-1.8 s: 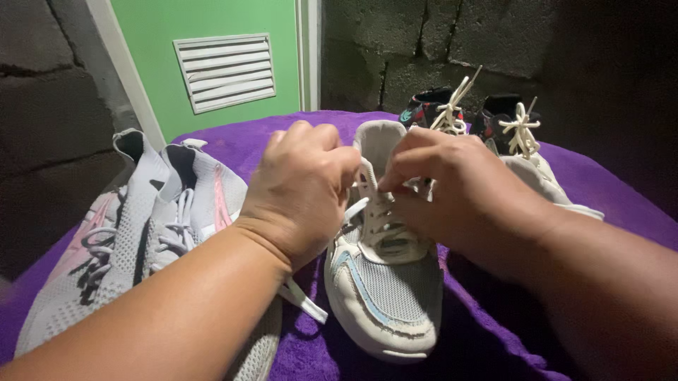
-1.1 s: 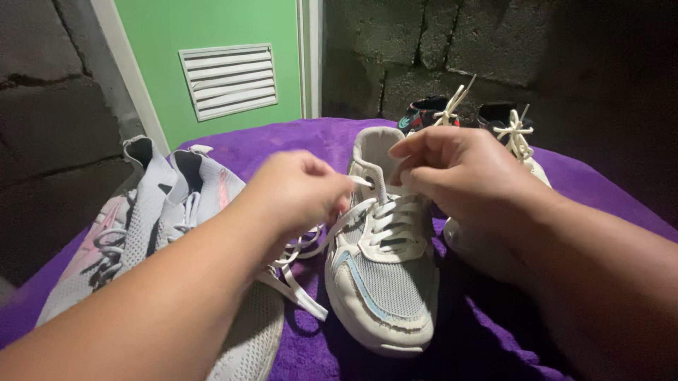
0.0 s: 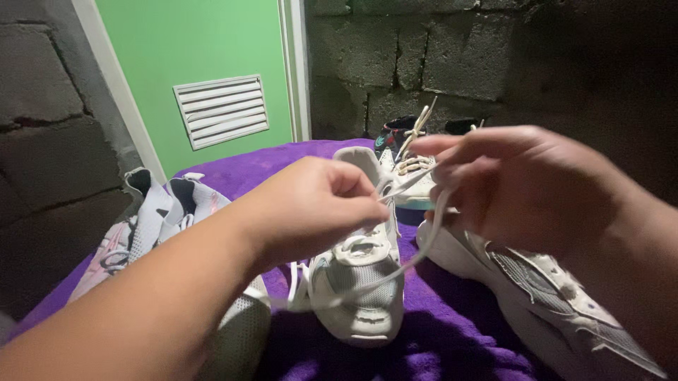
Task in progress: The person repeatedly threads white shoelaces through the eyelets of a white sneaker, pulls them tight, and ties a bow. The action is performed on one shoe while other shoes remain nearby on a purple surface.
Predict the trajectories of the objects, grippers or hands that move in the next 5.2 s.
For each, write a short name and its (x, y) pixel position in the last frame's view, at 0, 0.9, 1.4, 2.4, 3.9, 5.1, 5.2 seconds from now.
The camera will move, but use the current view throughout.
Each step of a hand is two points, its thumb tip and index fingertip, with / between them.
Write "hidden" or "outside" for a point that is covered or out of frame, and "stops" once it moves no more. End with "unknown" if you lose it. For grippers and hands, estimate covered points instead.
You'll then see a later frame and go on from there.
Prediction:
white shoelace: (397, 206) (338, 197) (408, 207) (372, 222) (382, 209) (367, 201) (369, 200)
left hand: (389, 213)/(378, 222) (249, 108)/(248, 140) (406, 167)/(377, 114) (392, 182)/(382, 182) (370, 202)/(369, 191) (324, 217)/(327, 205) (325, 218)/(323, 218)
right hand: (437, 136)/(403, 140) (450, 160)/(464, 195) (445, 134)/(456, 156) (401, 154)/(405, 176) (449, 157)/(435, 159) (537, 96)/(509, 106) (517, 125)/(495, 140)

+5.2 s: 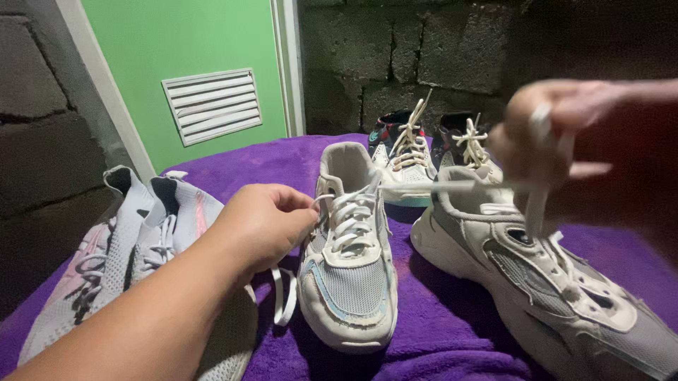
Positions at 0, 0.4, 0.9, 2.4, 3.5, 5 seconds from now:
white shoelace: (360, 199) (356, 206) (354, 214) (372, 211) (364, 214) (362, 218)
left hand: (315, 217)/(314, 217) (308, 185)/(306, 196) (301, 190)/(288, 195) (345, 226)/(330, 235) (361, 173)/(369, 187) (355, 201)/(343, 206)
right hand: (511, 119)/(488, 135) (441, 189)/(445, 205) (396, 211)/(401, 225) (393, 114)/(394, 126) (395, 179)/(367, 177) (386, 223)/(392, 212)

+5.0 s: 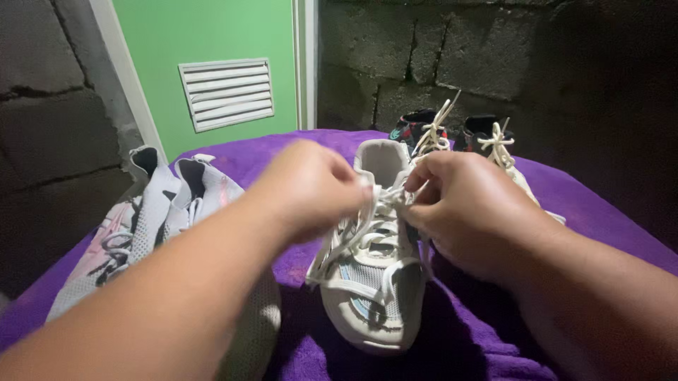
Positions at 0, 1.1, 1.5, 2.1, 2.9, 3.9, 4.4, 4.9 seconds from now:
white shoelace: (379, 210) (383, 196) (388, 188) (395, 203) (385, 204) (373, 203) (376, 194) (383, 197)
left hand: (374, 192)/(360, 197) (352, 143)/(348, 167) (381, 148)/(396, 138) (403, 161)/(404, 146) (378, 171)/(375, 165) (352, 182)/(345, 188) (344, 162)/(340, 170) (358, 168)/(345, 175)
right hand: (405, 216)/(410, 206) (461, 124)/(442, 139) (419, 121)/(399, 136) (409, 139)/(395, 150) (395, 177)/(384, 168) (398, 188)/(423, 180) (442, 181)/(448, 182) (426, 201)/(435, 213)

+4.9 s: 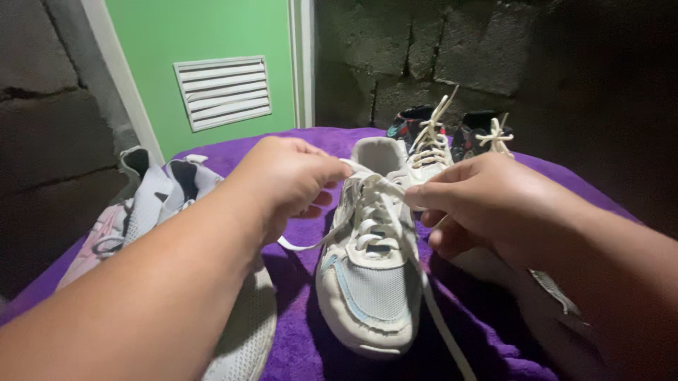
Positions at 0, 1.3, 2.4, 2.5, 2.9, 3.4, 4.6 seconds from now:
white sneaker with light blue trim: (371, 254) (371, 254) (371, 254) (371, 254) (371, 254) (330, 227) (311, 203)
white shoelace: (376, 199) (373, 186) (364, 187) (363, 186) (360, 194) (350, 188) (345, 179)
white sneaker with grey mesh: (535, 291) (535, 291) (535, 291) (535, 291) (535, 291) (535, 291) (425, 275)
white shoelace: hidden hidden (579, 272) (579, 272) (579, 272) (579, 272) (427, 215)
left hand: (349, 170)/(337, 177) (318, 168)/(316, 186) (273, 157)/(285, 170) (267, 163)/(275, 176) (308, 170)/(304, 149) (337, 180)/(321, 166) (427, 269)/(406, 257)
right hand: (419, 202)/(429, 214) (437, 156)/(435, 162) (454, 186)/(470, 191) (457, 185)/(472, 191) (511, 163)/(497, 158) (510, 277)/(504, 190) (449, 263)/(439, 243)

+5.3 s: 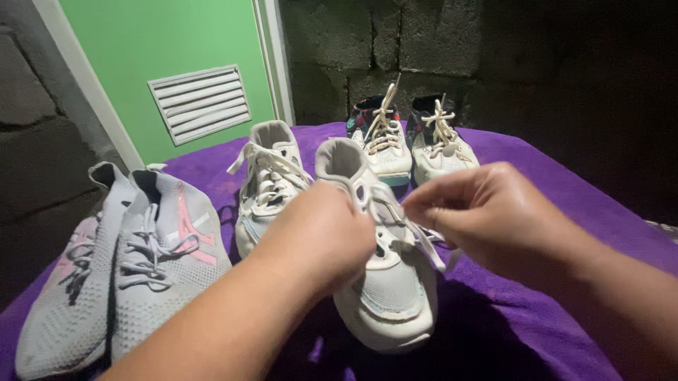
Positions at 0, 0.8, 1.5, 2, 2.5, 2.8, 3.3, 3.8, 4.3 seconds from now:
white sneaker with grey mesh: (379, 249) (379, 254) (382, 253) (383, 250) (377, 251) (372, 250) (364, 252) (370, 253) (361, 249)
white shoelace: (408, 224) (401, 221) (401, 220) (399, 236) (378, 218) (379, 226) (369, 262) (383, 258) (368, 242)
left hand: (367, 222)/(357, 232) (390, 225)/(388, 227) (387, 244)/(385, 231) (341, 182)/(342, 181) (369, 214)/(329, 211) (353, 209)/(338, 205) (339, 253)/(345, 252) (351, 257)/(354, 260) (337, 241)/(335, 245)
right hand: (415, 220)/(406, 217) (413, 243)/(415, 242) (408, 248)/(410, 242) (396, 212)/(390, 217) (399, 227)/(395, 226) (388, 239)/(387, 245) (367, 267)/(375, 261) (380, 256)/(373, 257) (370, 251)/(337, 228)

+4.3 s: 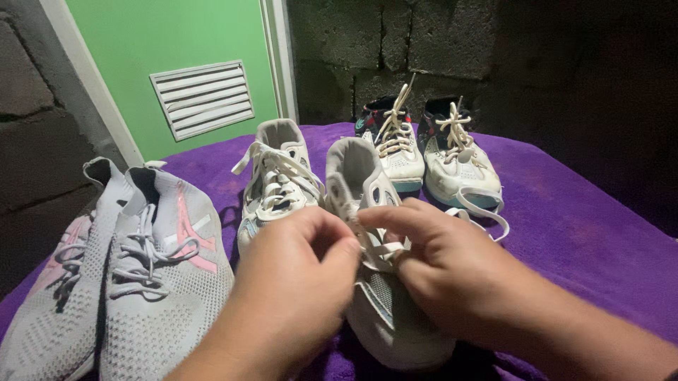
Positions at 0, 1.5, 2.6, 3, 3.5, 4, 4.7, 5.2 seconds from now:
white shoelace: (387, 243) (355, 248) (345, 248) (430, 206) (429, 169) (432, 134) (477, 174) (529, 232)
left hand: (355, 241)/(351, 245) (347, 204)/(320, 193) (302, 173)/(328, 199) (433, 162)/(414, 155) (422, 131)/(416, 144) (425, 137)/(413, 142) (460, 128)/(471, 162) (486, 149)/(502, 165)
right hand: (388, 253)/(353, 227) (426, 242)/(434, 255) (462, 189)/(452, 185) (462, 146)/(432, 128) (473, 124)/(456, 117) (485, 135)/(464, 146) (527, 138)/(511, 138) (657, 68)/(622, 87)

